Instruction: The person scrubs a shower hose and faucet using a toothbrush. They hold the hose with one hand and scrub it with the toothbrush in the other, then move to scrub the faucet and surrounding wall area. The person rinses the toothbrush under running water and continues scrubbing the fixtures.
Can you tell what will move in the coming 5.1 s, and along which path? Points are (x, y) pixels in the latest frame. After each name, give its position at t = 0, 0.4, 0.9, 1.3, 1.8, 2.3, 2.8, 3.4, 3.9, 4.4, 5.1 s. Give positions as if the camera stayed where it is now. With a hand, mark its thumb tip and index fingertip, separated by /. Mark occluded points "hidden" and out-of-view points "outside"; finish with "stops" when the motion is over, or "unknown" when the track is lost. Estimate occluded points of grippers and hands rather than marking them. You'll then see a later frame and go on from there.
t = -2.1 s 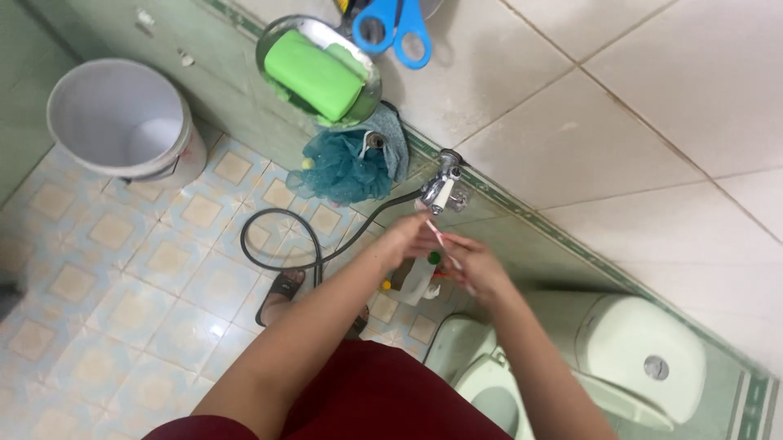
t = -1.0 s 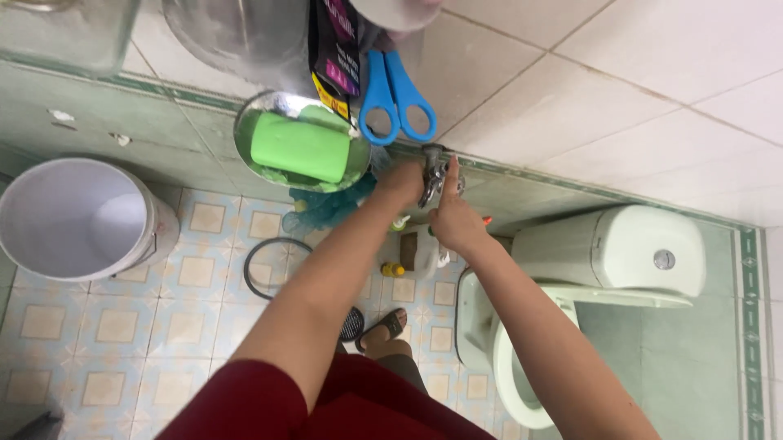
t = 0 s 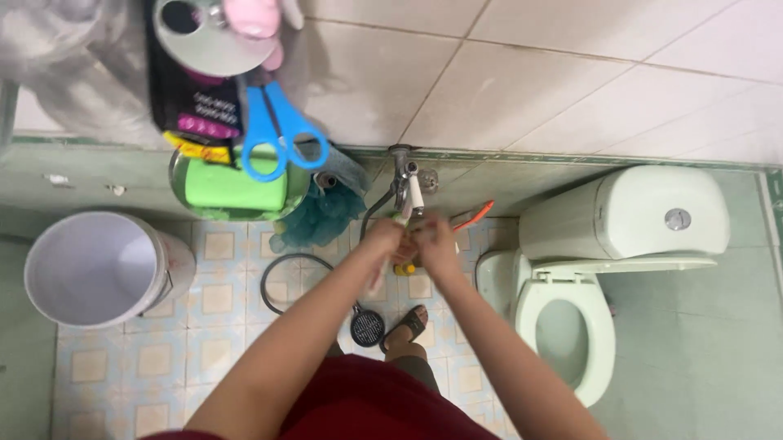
pink and white toothbrush: (389, 251) (426, 227) (417, 210) (402, 215) (402, 208) (398, 206) (394, 205) (452, 206) (444, 216) (460, 202) (444, 209)
left hand: (402, 233)/(407, 237) (384, 195)/(387, 208) (408, 192)/(392, 171) (404, 187)/(384, 169) (402, 187)/(386, 167) (398, 190)/(378, 168) (398, 185)/(387, 170) (402, 180)/(396, 168) (397, 177)/(396, 170) (445, 197)/(456, 167) (402, 162)/(408, 175)
right hand: (415, 234)/(422, 214) (429, 233)/(425, 235) (419, 212)/(416, 214) (406, 212)/(396, 218) (405, 210)/(397, 207) (408, 215)/(399, 200) (396, 227)/(391, 211) (447, 232)/(458, 201) (440, 240)/(450, 212) (464, 213)/(463, 199) (452, 213)/(441, 209)

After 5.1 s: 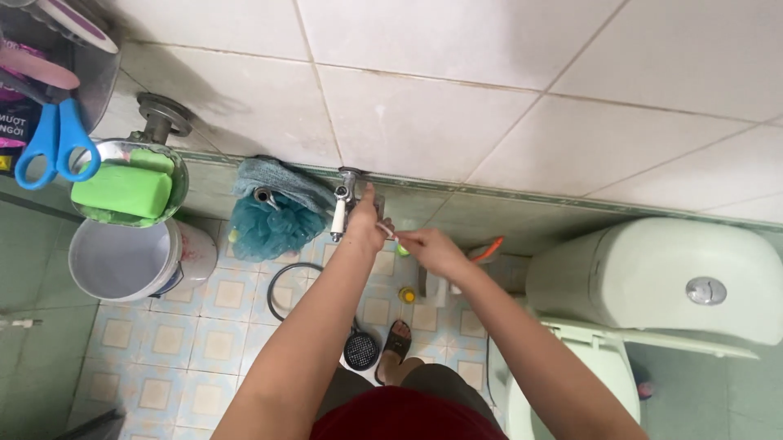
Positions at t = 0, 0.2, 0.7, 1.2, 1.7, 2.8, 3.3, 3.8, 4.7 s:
pink and white toothbrush: (394, 236) (393, 227) (399, 241) (387, 223) (372, 218) (385, 216) (376, 225) (373, 204) (368, 185)
left hand: (368, 182)/(380, 197) (369, 181)/(383, 196) (364, 184)/(379, 197) (352, 195)/(380, 204) (332, 186)/(360, 196) (337, 195)/(356, 205) (331, 197)/(345, 207) (354, 187)/(341, 198) (355, 202)/(350, 214)
right hand: (399, 241)/(394, 236) (395, 225)/(387, 220) (404, 253)/(398, 239) (395, 236)/(385, 214) (385, 231)/(369, 210) (404, 230)/(385, 211) (380, 235)/(377, 220) (374, 208)/(384, 214) (376, 193)/(383, 188)

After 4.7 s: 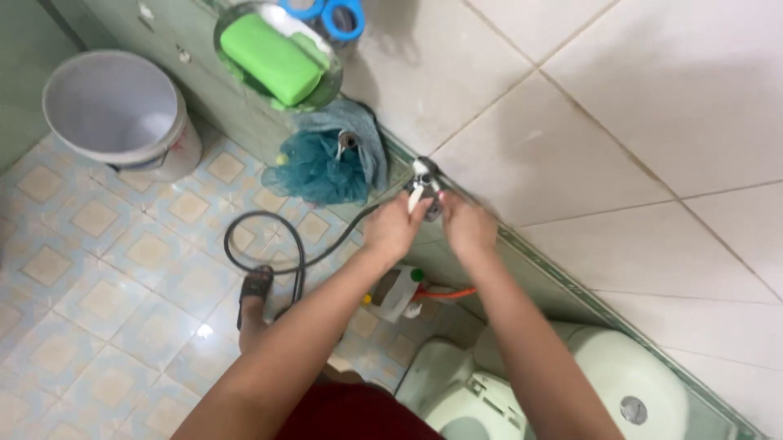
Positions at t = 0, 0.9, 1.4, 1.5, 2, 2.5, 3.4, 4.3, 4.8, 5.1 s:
pink and white toothbrush: (437, 189) (385, 212) (417, 230) (406, 232) (405, 209) (218, 208) outside outside outside (38, 214)
left hand: (428, 198)/(409, 204) (384, 194)/(396, 208) (417, 214)/(419, 235) (411, 215)/(412, 239) (411, 188)/(409, 211) (218, 194)/(231, 193) outside outside outside (48, 221)/(76, 230)
right hand: (443, 200)/(445, 198) (414, 212)/(423, 187) (442, 202)/(445, 186) (447, 213)/(455, 196) (417, 242)/(412, 232) (253, 214)/(252, 207) outside outside outside (39, 251)/(49, 243)

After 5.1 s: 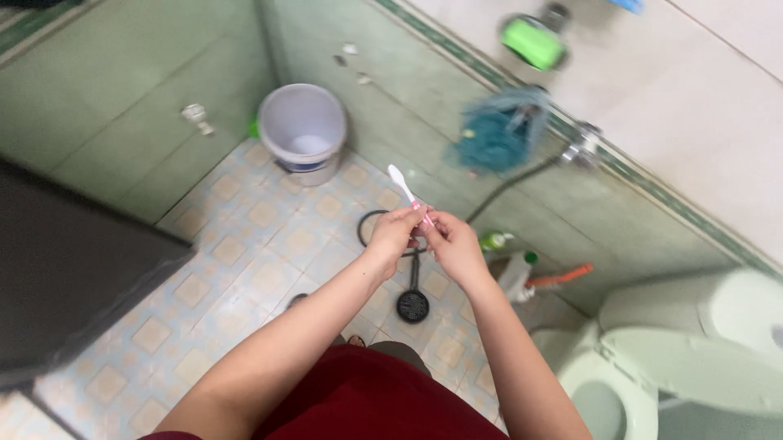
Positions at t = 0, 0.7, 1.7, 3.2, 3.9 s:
pink and white toothbrush: (416, 205) (629, 222) (599, 216) (591, 232) (627, 217)
left hand: (419, 210)/(427, 217) (572, 200)/(575, 201) (602, 181)/(582, 192) (596, 193)/(569, 208) (601, 195)/(575, 203)
right hand: (422, 225)/(419, 223) (634, 229)/(630, 219) (607, 224)/(590, 226) (592, 236)/(587, 253) (631, 217)/(633, 226)

